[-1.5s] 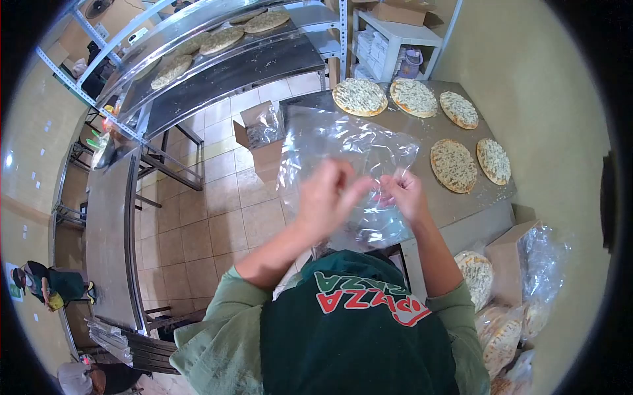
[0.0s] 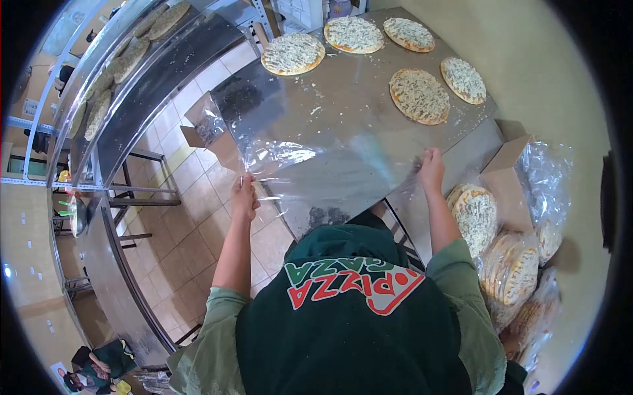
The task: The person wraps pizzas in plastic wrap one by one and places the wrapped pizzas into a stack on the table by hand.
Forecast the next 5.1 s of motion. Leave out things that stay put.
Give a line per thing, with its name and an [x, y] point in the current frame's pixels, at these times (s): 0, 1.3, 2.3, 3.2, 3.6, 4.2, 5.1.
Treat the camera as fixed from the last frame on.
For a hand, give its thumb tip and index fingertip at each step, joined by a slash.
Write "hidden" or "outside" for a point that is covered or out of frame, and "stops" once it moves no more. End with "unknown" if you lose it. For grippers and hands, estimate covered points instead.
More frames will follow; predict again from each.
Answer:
round cheese pizza: [293, 54] [293, 54] [295, 53] [347, 181] stops
clear plastic wrap sheet: [336, 183] [345, 185] [350, 185] [347, 184] [347, 182] [345, 185] [403, 185]
left hand: [247, 173]/[254, 182] [332, 192]/[331, 152] [267, 65]/[287, 51] [323, 161]/[343, 155] [286, 184]/[296, 178] [270, 174]/[267, 152] [430, 142]/[432, 140]
right hand: [428, 151]/[428, 151] [428, 184]/[440, 159] [427, 180]/[431, 173] [429, 169]/[434, 166] [429, 169]/[434, 162] [433, 182]/[443, 174] [447, 179]/[448, 183]

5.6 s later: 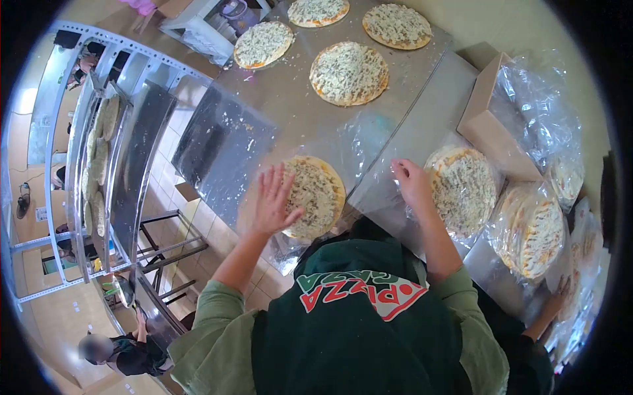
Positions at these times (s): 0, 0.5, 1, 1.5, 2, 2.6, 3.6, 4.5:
round cheese pizza: [307, 197] [307, 197] [307, 197] [301, 194] [460, 190] [468, 191] [463, 188] [463, 188]
clear plastic wrap sheet: [331, 188] [302, 203] [302, 201] [300, 196] [459, 193] [467, 193] [463, 191] [463, 191]
clear plastic wrap sheet: hidden hidden hidden hidden hidden hidden [413, 15] [218, 173]
left hand: [304, 205]/[292, 170] [271, 185]/[256, 159] [254, 187]/[245, 175] [253, 193]/[275, 187] [449, 172]/[444, 148] [515, 141]/[510, 124] [333, 9]/[364, 2] [184, 191]/[202, 164]
right hand: [394, 165]/[396, 161] [293, 222]/[289, 200] [322, 196]/[329, 185] [322, 190]/[328, 178] [496, 214]/[499, 200] [472, 200]/[486, 180] [520, 108]/[525, 102] [345, 162]/[322, 146]

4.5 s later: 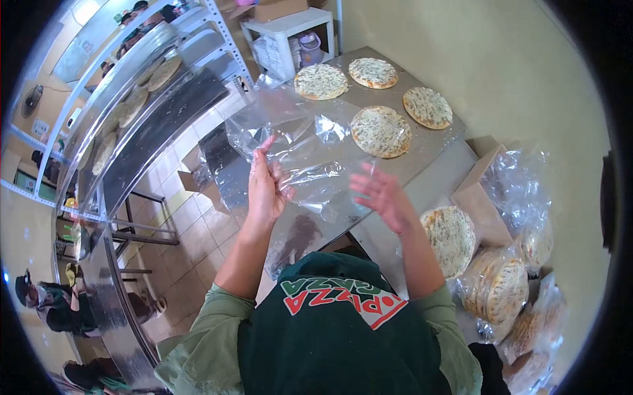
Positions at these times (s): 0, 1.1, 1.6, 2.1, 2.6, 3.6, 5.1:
clear plastic wrap sheet: [297, 150] [290, 199] [307, 211] [310, 222] [318, 226] [325, 223] [325, 223]
left hand: [254, 151]/[275, 141] [259, 194]/[268, 196] [227, 188]/[238, 202] [230, 215]/[222, 216] [293, 252]/[288, 210] [278, 206]/[278, 201] [231, 232]/[234, 219]
right hand: [385, 179]/[367, 167] [289, 202]/[288, 188] [351, 179]/[352, 184] [388, 186]/[388, 189] [389, 178]/[393, 172] [414, 147]/[405, 151] unknown

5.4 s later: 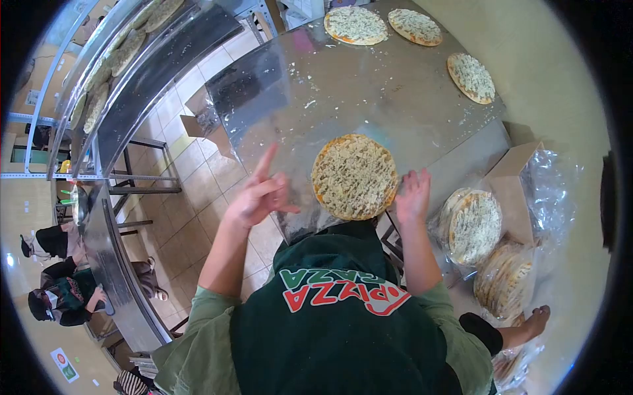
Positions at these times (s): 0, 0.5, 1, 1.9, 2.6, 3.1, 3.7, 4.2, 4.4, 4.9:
round cheese pizza: [354, 177] [359, 179] [359, 179] [359, 179] [354, 177] [400, 175] [481, 230] stops
clear plastic wrap sheet: [346, 181] [346, 181] [378, 179] [354, 179] [348, 177] [388, 169] [476, 229] stops
left hand: [282, 182]/[277, 147] [401, 184]/[389, 149] [424, 110]/[419, 106] [356, 184]/[358, 150] [305, 172]/[298, 159] [358, 148]/[373, 158] [474, 216]/[468, 197] [429, 242]/[427, 234] [415, 224]/[414, 219] [489, 145]/[484, 139]
right hand: [428, 175]/[422, 171] [437, 181]/[458, 164] [442, 184]/[444, 180] [358, 206]/[356, 185] [392, 165]/[399, 159] [433, 187]/[430, 169] [506, 243]/[526, 239] [477, 212]/[496, 201] [502, 212]/[519, 202] [517, 177]/[525, 161]

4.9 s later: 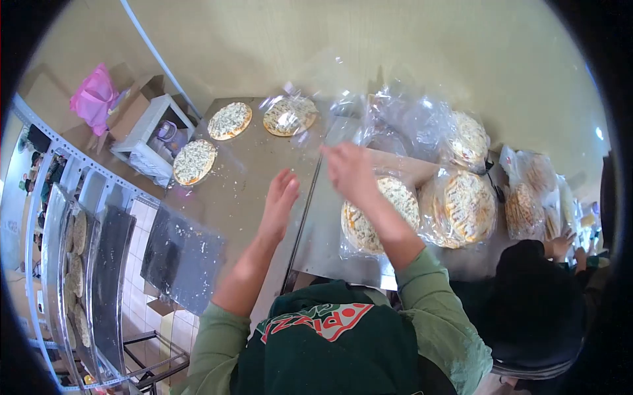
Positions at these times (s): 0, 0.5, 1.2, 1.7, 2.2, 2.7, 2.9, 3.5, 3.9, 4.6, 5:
clear plastic wrap sheet: [316, 111] [264, 156] [202, 253] [228, 288] [229, 288] [224, 311] [228, 299] [210, 288] [204, 287] [265, 277] [274, 274]
left hand: [287, 179]/[289, 174] [239, 157]/[251, 146] [172, 272]/[178, 263] [195, 322]/[149, 295] [162, 312]/[175, 310] [187, 310]/[184, 312] [193, 310]/[177, 309] [164, 333]/[174, 337] [154, 335]/[169, 336] [191, 313]/[182, 314] [269, 302]/[240, 268]
right hand: [333, 167]/[323, 152] [339, 161]/[319, 160] [236, 248]/[217, 231] [214, 274]/[216, 270] [216, 279]/[212, 271] [213, 279]/[192, 263] [213, 303]/[208, 300] [202, 280]/[200, 281] [196, 273]/[195, 276] [281, 205]/[285, 205] [290, 196]/[293, 194]

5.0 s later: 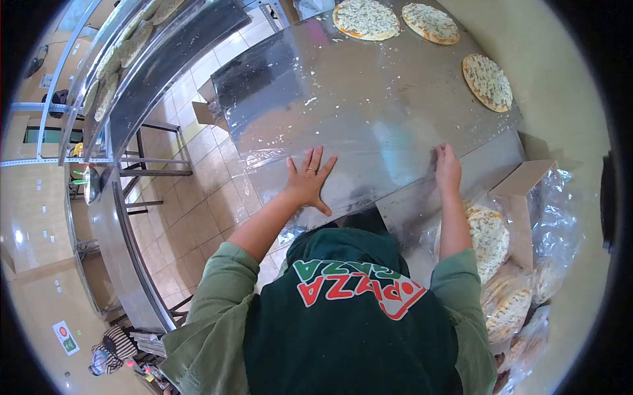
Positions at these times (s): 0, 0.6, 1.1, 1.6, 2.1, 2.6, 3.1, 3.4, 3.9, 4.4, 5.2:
round cheese pizza: [487, 82] [487, 82] [487, 82] [487, 82] [491, 85] [476, 116] [356, 171] stops
clear plastic wrap sheet: [346, 183] [360, 169] [355, 184] [346, 172] [346, 172] [346, 172] [346, 172] [346, 172] [346, 172] [395, 169] [376, 174]
left hand: [327, 214]/[333, 158] [331, 178]/[319, 135] [302, 222]/[308, 176] [290, 178]/[285, 165] [219, 184]/[216, 186] [234, 183]/[244, 188] [242, 193]/[245, 175] [271, 185]/[271, 147] [402, 176]/[398, 139] [443, 115]/[435, 118] [369, 200]/[364, 153]
right hand: [440, 148]/[441, 148] [394, 164]/[408, 135] [414, 198]/[419, 160] [514, 122]/[496, 114] [512, 114]/[502, 91] [504, 132]/[490, 110] [388, 162]/[363, 151] [419, 163]/[393, 154] [462, 182]/[473, 168] [454, 185]/[453, 184] [446, 177]/[448, 169]

